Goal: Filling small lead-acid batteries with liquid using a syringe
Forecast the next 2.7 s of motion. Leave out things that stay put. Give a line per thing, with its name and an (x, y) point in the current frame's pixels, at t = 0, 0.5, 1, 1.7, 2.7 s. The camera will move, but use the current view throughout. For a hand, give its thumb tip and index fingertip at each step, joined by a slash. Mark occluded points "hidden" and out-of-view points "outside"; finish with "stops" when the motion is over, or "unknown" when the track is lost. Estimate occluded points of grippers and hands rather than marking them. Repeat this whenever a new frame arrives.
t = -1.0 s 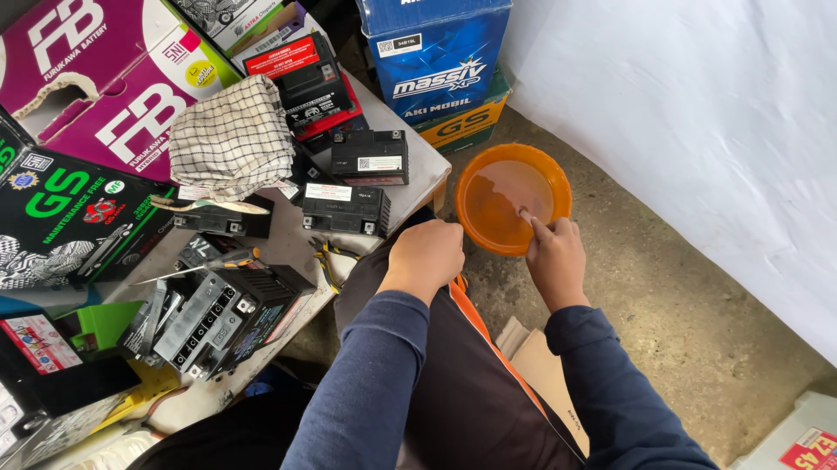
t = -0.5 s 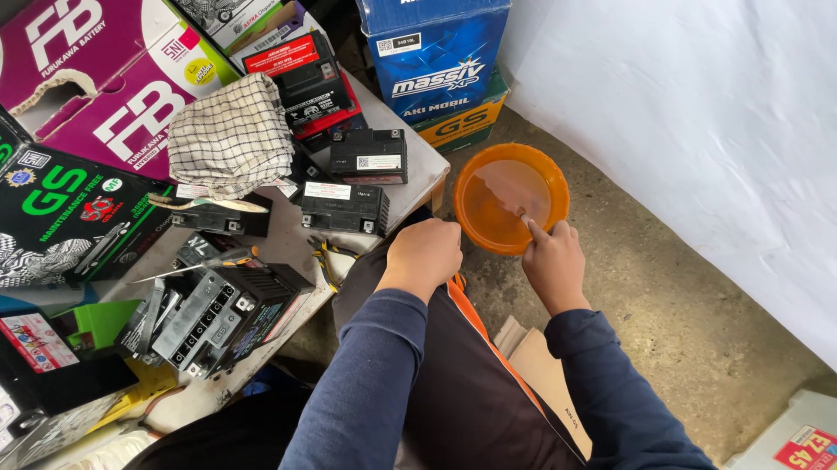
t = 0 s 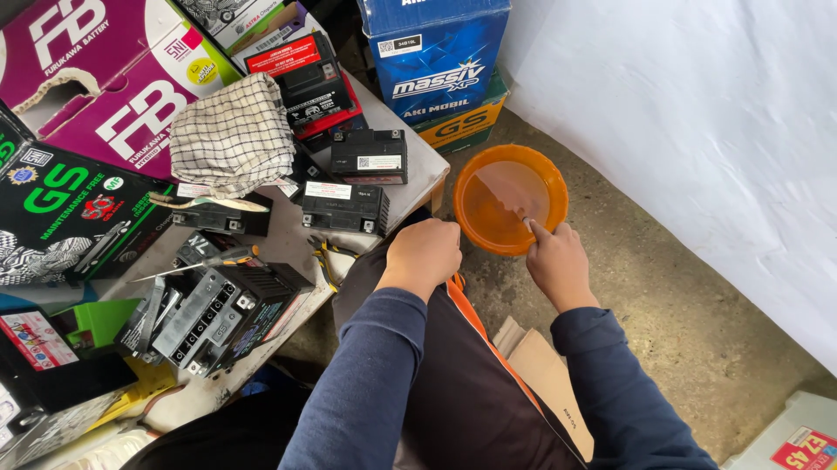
left hand: (452, 245)/(447, 255) (452, 244)/(448, 255) (452, 243)/(448, 255) (446, 243)/(442, 258) (429, 250)/(436, 255)
right hand: (540, 245)/(530, 223) (537, 248)/(528, 226) (538, 248)/(531, 224) (543, 229)/(541, 216) (538, 261)/(535, 252)

